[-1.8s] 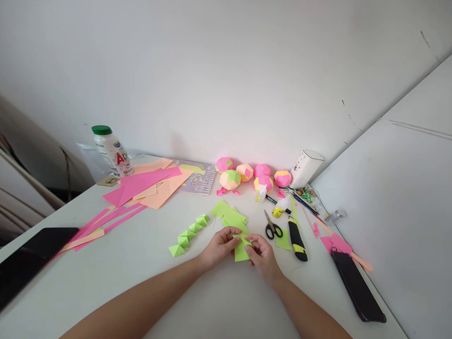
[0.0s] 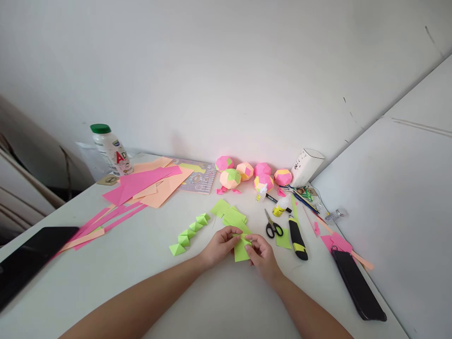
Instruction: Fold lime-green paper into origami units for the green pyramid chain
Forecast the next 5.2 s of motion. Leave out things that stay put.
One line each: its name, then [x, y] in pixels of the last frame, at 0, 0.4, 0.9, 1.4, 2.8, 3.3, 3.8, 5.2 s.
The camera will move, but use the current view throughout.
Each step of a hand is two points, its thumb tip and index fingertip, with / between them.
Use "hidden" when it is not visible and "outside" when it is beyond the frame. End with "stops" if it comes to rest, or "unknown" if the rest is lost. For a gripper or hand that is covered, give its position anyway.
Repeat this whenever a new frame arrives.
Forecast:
left hand: [242, 235]/[242, 235] [243, 235]/[242, 233] [244, 239]/[243, 236] [243, 237]/[239, 241] [241, 237]/[233, 235] [244, 245]/[245, 236] [245, 246]/[247, 235] [245, 247]/[249, 250]
right hand: [247, 245]/[245, 239] [247, 244]/[246, 238] [250, 241]/[247, 239] [250, 242]/[250, 246] [247, 245]/[249, 255] [245, 247]/[245, 252] [248, 244]/[249, 257] [248, 244]/[245, 239]

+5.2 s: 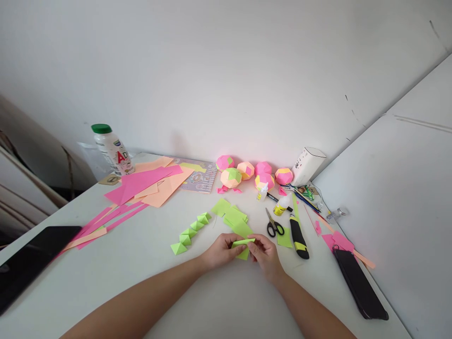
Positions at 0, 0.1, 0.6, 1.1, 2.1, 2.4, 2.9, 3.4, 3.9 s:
right hand: [249, 243]/[247, 238] [250, 243]/[246, 238] [250, 242]/[247, 241] [251, 241]/[251, 245] [250, 242]/[251, 245] [251, 242]/[251, 246] [251, 242]/[253, 247] [256, 237]/[253, 248] [252, 241]/[251, 245]

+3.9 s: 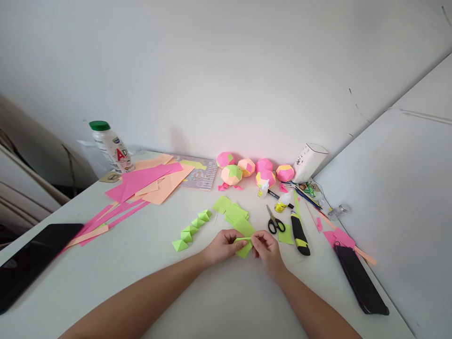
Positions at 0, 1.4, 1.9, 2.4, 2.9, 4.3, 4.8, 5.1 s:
left hand: [247, 242]/[246, 245] [246, 238]/[244, 241] [245, 238]/[241, 244] [245, 237]/[243, 242] [238, 227]/[234, 233] [245, 247]/[243, 249] [244, 238]/[240, 240] [244, 239]/[240, 242]
right hand: [253, 238]/[252, 241] [250, 241]/[246, 237] [250, 241]/[246, 238] [249, 242]/[245, 239] [251, 238]/[247, 236] [247, 249]/[247, 252] [248, 242]/[250, 246] [249, 244]/[251, 250]

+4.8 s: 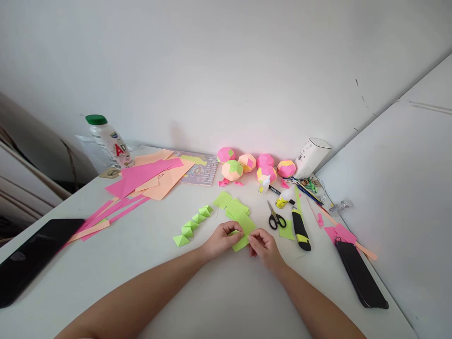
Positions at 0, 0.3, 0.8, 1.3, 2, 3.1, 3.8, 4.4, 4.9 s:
left hand: [244, 234]/[241, 236] [245, 235]/[241, 238] [242, 225]/[242, 229] [243, 228]/[245, 227] [243, 230]/[245, 224] [246, 235]/[247, 228] [246, 233]/[244, 234] [246, 235]/[248, 235] [246, 235]/[248, 236]
right hand: [249, 238]/[251, 241] [250, 240]/[251, 245] [253, 233]/[252, 236] [253, 233]/[252, 231] [251, 235]/[249, 232] [247, 241]/[245, 236] [248, 239]/[246, 236] [248, 238]/[244, 240] [247, 238]/[243, 240]

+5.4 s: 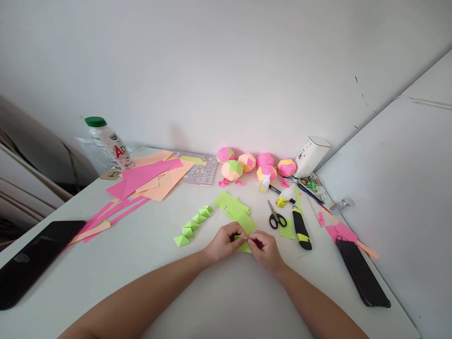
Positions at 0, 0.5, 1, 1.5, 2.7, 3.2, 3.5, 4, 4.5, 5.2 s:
small lime-green origami paper: [244, 242] [245, 247] [247, 249] [252, 245] [249, 243] [249, 244] [247, 240] [237, 243] [236, 245] [234, 245]
left hand: [247, 237]/[245, 240] [249, 241]/[234, 244] [249, 240]/[232, 247] [251, 242]/[241, 252] [82, 242]/[73, 241] [79, 242]/[67, 227] [192, 251]/[198, 230] [229, 240]/[233, 229] [234, 241]/[230, 245] [233, 234]/[232, 237]
right hand: [250, 240]/[248, 245] [251, 243]/[254, 250] [250, 242]/[256, 250] [250, 238]/[254, 244] [251, 236]/[254, 243] [252, 238]/[254, 244] [250, 234]/[253, 242] [236, 236]/[243, 242] [237, 237]/[241, 244] [236, 239]/[239, 242]

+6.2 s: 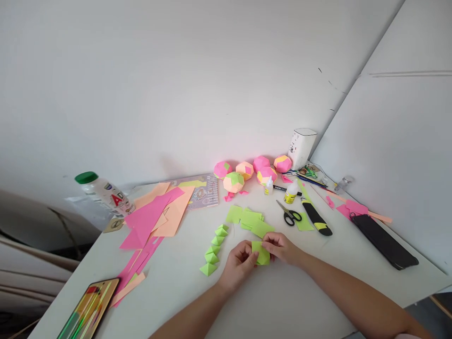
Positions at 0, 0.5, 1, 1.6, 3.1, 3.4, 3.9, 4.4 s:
small lime-green origami paper: [260, 251] [260, 248] [254, 241] stops
left hand: [258, 251]/[251, 260] [258, 252]/[251, 243] [251, 241]/[255, 245] [251, 242]/[256, 253] [259, 247]/[258, 252] stops

